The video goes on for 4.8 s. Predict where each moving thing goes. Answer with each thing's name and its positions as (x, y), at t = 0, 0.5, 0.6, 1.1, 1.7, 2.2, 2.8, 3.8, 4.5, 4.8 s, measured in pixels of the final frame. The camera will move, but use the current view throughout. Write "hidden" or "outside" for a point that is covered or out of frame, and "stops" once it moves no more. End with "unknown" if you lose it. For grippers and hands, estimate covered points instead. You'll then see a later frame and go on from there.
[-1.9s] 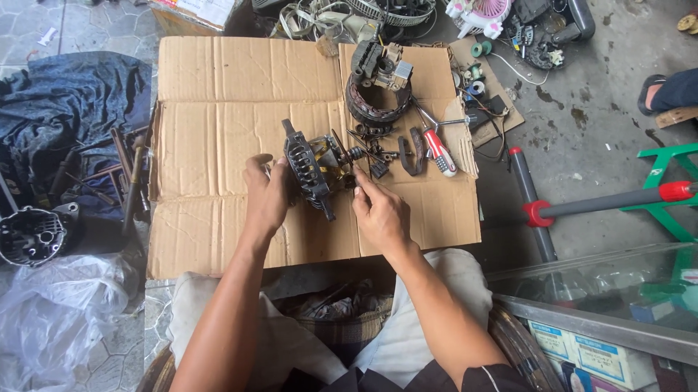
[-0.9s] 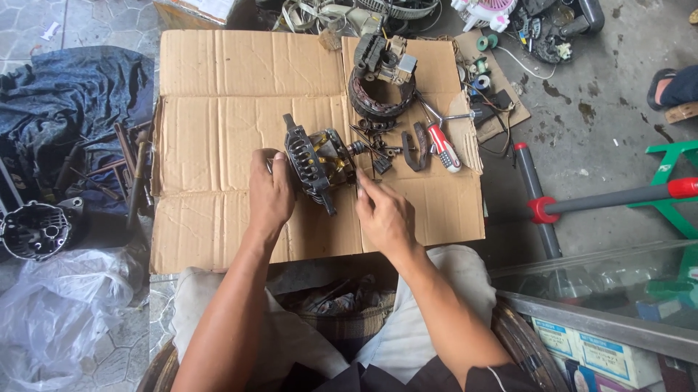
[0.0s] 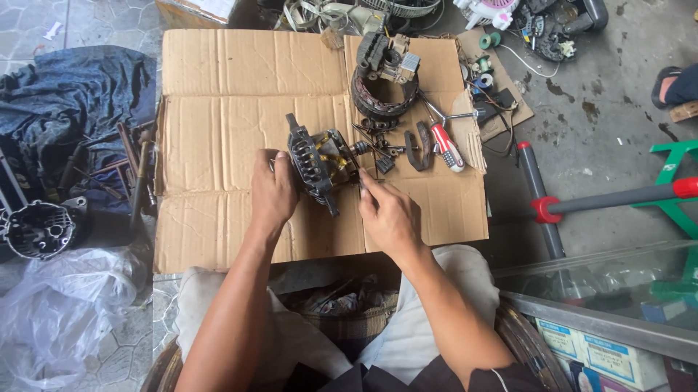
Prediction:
thin metal file: (353, 161) (350, 156) (346, 145) (353, 164) (350, 156) (349, 146) (348, 152) (351, 144) stops

